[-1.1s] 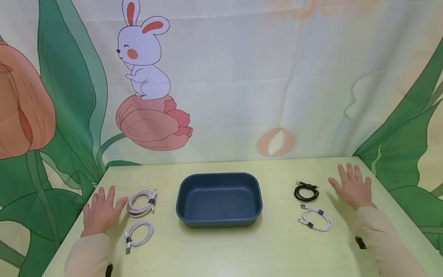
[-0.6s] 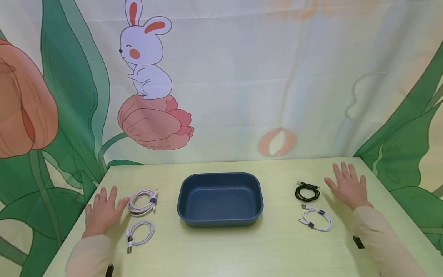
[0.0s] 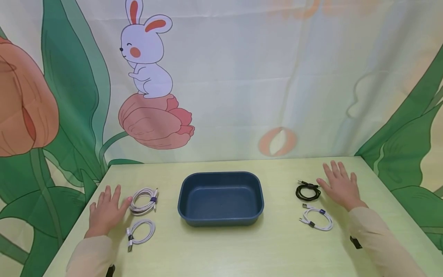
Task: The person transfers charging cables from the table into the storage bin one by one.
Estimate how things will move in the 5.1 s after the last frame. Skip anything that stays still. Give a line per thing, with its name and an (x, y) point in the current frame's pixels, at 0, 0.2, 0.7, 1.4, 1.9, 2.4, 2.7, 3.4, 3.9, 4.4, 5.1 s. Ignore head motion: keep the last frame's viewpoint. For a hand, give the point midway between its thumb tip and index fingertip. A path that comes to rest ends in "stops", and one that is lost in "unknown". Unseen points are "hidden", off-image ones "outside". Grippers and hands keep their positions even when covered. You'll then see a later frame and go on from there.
right hand: (306, 168) (303, 168) (296, 169) (288, 170) unknown

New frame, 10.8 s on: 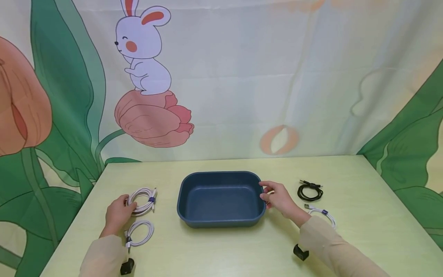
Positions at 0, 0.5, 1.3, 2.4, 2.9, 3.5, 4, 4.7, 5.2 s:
thick coiled white charging cable with blue strap: (142, 201) (142, 201) (144, 201) (144, 201) (144, 201) (145, 200) (145, 196) (150, 191) (154, 187)
left hand: (137, 192) (136, 193) (137, 191) (137, 191) (138, 191) (139, 189) (139, 186) (143, 180) (147, 177)

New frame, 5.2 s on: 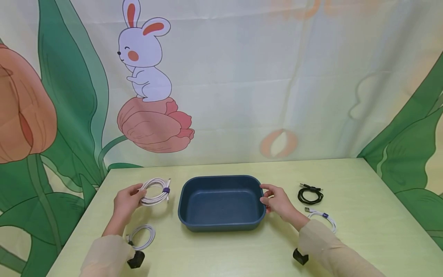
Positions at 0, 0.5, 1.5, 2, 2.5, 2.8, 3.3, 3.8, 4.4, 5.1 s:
thick coiled white charging cable with blue strap: (155, 192) (159, 189) (169, 187) (175, 187) (183, 190) (187, 190) (191, 191) (196, 191) (200, 192) (204, 194)
left hand: (148, 181) (151, 179) (161, 176) (167, 176) (174, 178) (177, 178) (182, 178) (186, 178) (190, 179) (194, 180)

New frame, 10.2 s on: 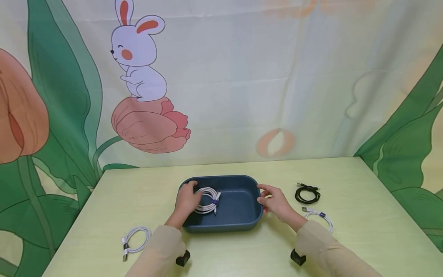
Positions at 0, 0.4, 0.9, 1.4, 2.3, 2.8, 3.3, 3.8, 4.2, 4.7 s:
left hand: (197, 181) (196, 178) (194, 177) (188, 176) (176, 177) (169, 180) (163, 182) (157, 187) (152, 192) (148, 197)

